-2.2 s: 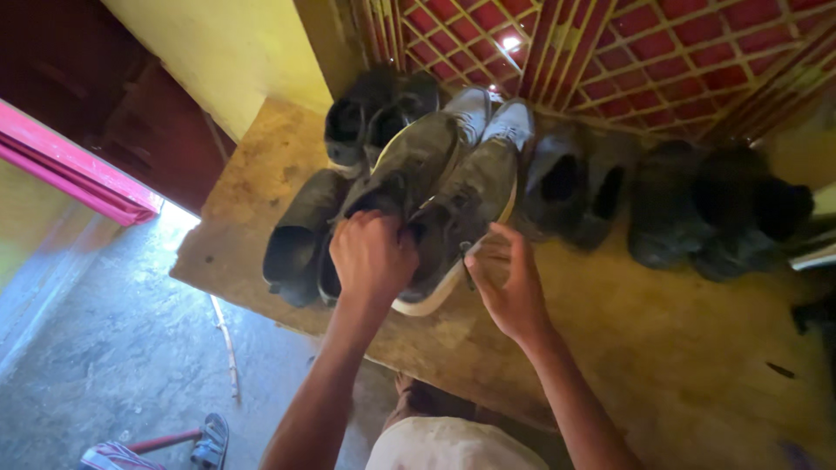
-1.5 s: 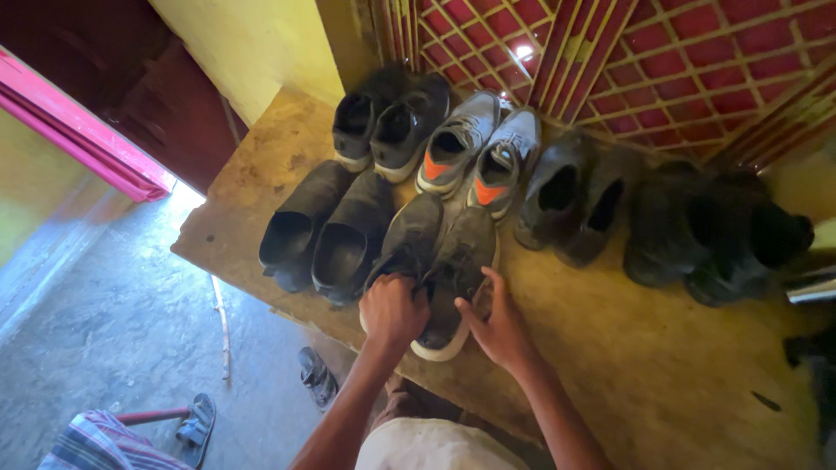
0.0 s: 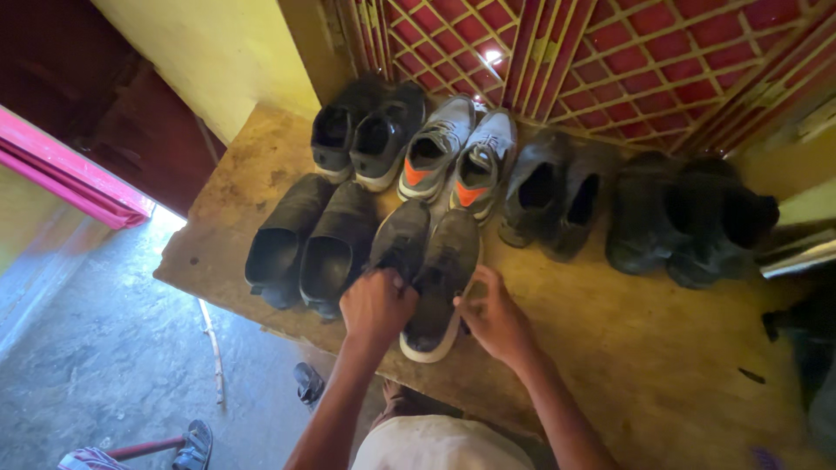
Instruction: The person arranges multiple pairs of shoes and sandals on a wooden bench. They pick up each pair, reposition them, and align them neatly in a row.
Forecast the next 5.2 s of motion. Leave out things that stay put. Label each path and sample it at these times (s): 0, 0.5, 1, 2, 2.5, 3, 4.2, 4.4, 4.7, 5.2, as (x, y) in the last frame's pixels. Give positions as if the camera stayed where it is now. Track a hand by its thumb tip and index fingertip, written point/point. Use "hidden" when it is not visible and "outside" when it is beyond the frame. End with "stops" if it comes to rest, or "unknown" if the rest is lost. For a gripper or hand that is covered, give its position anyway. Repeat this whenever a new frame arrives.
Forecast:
dark grey lace-up sneaker with white sole: (395, 255) (388, 269) (388, 269) (388, 269) (388, 269) (388, 269) (393, 265) (400, 274) (392, 272) (451, 309)
dark grey lace-up sneaker with white sole: (441, 283) (444, 279) (443, 290) (439, 287) (439, 287) (439, 287) (443, 297) (468, 323) (580, 356) (679, 382)
left hand: (408, 289)/(398, 288) (440, 274)/(428, 249) (473, 266)/(474, 251) (660, 303)/(677, 276) (687, 275)/(680, 224) (661, 296)/(651, 247) (381, 296)/(379, 260) (377, 289)/(373, 264) (366, 272)/(363, 257) (427, 313)/(435, 291)
right hand: (456, 304)/(479, 269) (508, 292)/(530, 262) (520, 314)/(539, 292) (603, 375)/(617, 356) (730, 390)/(738, 371) (653, 376)/(655, 349) (449, 325)/(462, 322) (485, 336)/(494, 333) (605, 389)/(619, 388) (706, 414)/(713, 414)

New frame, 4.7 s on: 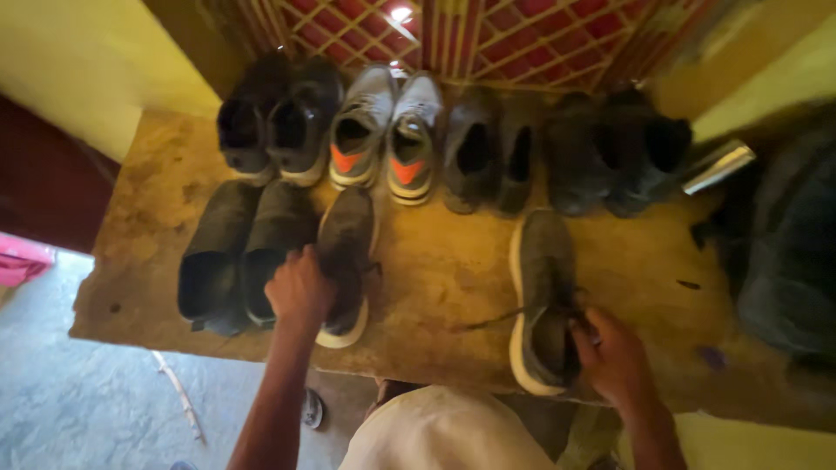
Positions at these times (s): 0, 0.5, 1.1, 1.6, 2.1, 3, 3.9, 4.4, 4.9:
dark grey lace-up sneaker with white sole: (346, 266) (413, 289) (559, 293) (579, 294) (571, 296) stops
dark grey lace-up sneaker with white sole: (545, 300) (636, 299) (634, 293) (650, 293) (634, 297) stops
black slip-on shoe: (277, 245) (277, 245) (277, 245) (277, 245) (277, 245) (275, 263) (418, 277) (492, 297) (496, 300)
left hand: (318, 275)/(311, 261) (389, 302)/(392, 277) (554, 297)/(545, 277) (590, 315)/(564, 272) (450, 305)/(439, 280) (240, 283)/(230, 280) (392, 281)/(384, 288) (466, 297)/(460, 302) (477, 306)/(470, 308)
right hand: (573, 325)/(585, 320) (663, 322)/(669, 320) (662, 313)/(687, 322) (671, 294)/(684, 285) (541, 286)/(548, 271) (284, 278)/(313, 286) (441, 284)/(451, 294) (515, 309)/(523, 317) (519, 315)/(529, 310)

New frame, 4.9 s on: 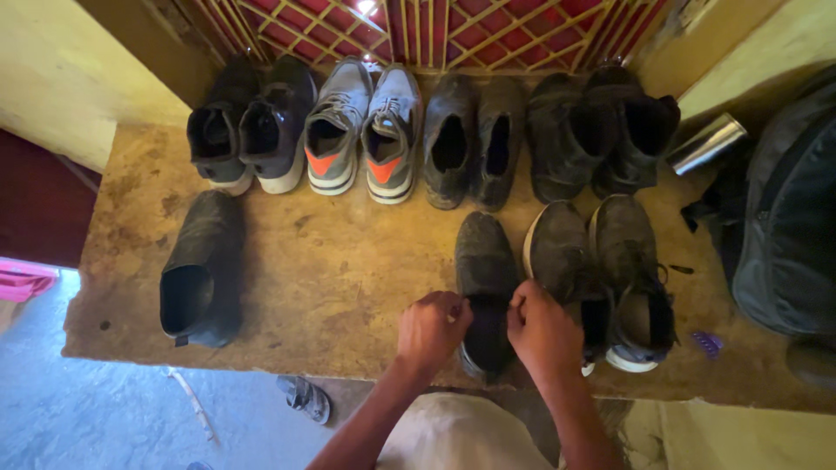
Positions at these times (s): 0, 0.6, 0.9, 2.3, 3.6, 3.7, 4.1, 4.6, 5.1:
black slip-on shoe: (486, 295) (492, 278) stops
black slip-on shoe: (202, 269) (202, 269) (202, 269) (319, 290) (434, 288) stops
left hand: (466, 303)/(460, 305) (421, 294)/(416, 285) (271, 281)/(267, 275) (282, 293)/(284, 292) (412, 303)/(411, 301) (413, 304)/(413, 298) (422, 301)/(417, 300) (420, 304)/(416, 298) (386, 212)/(374, 181)
right hand: (510, 309)/(520, 304) (476, 303)/(482, 294) (355, 297)/(363, 288) (336, 291)/(353, 295) (463, 301)/(473, 302) (465, 301)/(475, 309) stops

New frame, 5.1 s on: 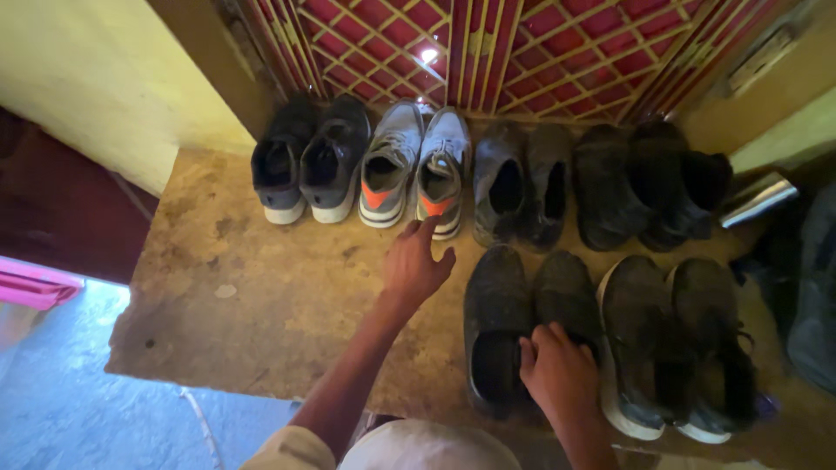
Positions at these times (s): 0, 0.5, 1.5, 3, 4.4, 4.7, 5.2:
light grey sneaker with orange heel: (441, 170) (440, 167) (427, 309) (448, 168) stops
black sneaker with white heel: (333, 158) (333, 158) (333, 158) (333, 158) (332, 207) (334, 254) (372, 293)
left hand: (452, 250)/(441, 219) (441, 234)/(441, 196) (410, 392)/(421, 376) (351, 242)/(339, 208) (328, 265)/(328, 251) (331, 319)/(333, 304) (376, 368)/(383, 351)
right hand: (522, 341)/(538, 352) (524, 342)/(539, 349) (525, 343)/(542, 351) (528, 331)/(548, 338) (541, 332)/(559, 337) (532, 332)/(550, 335) (530, 339)/(548, 337)

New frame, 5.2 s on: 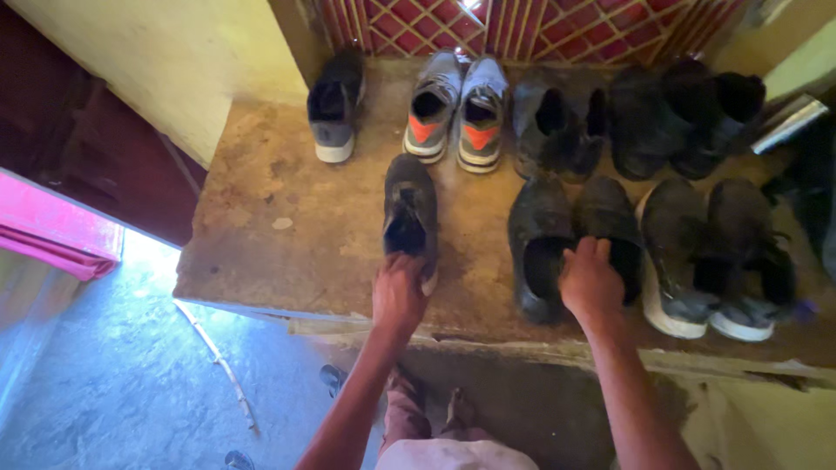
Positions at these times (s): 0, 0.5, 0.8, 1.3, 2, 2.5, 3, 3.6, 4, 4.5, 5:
black sneaker with white heel: (410, 219) (478, 233) stops
black sneaker with white heel: (334, 107) (334, 107) (334, 107) (334, 107) (334, 107) (334, 107) (320, 83) (360, 183) (400, 205) (417, 205) (417, 209)
left hand: (419, 278)/(425, 262) (480, 299)/(495, 284) (474, 293)/(489, 274) (478, 289)/(486, 270) (446, 274)/(445, 228) (322, 154)/(300, 115) (332, 137)/(310, 116) (357, 237)/(341, 223) (403, 261)/(384, 246) (429, 265)/(408, 244) (428, 269)/(408, 252)

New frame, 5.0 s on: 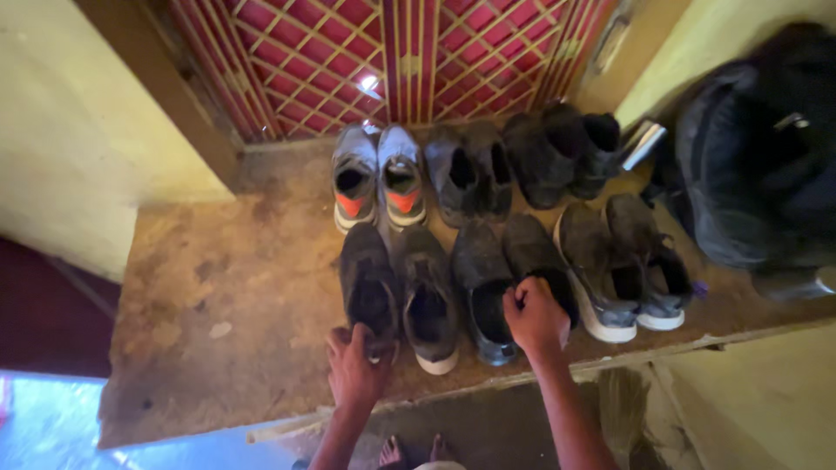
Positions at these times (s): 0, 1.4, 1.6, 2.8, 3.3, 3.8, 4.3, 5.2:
light grey sneaker with orange heel: (355, 178) (355, 178) (355, 178) (355, 178) (355, 178) (355, 178) (359, 173) (261, 194)
left hand: (395, 348)/(371, 336) (393, 351)/(370, 334) (390, 354)/(371, 335) (405, 327)/(374, 294) (400, 323)/(384, 297) (374, 228)/(351, 203) (365, 206)/(359, 195) (268, 229)/(258, 222)

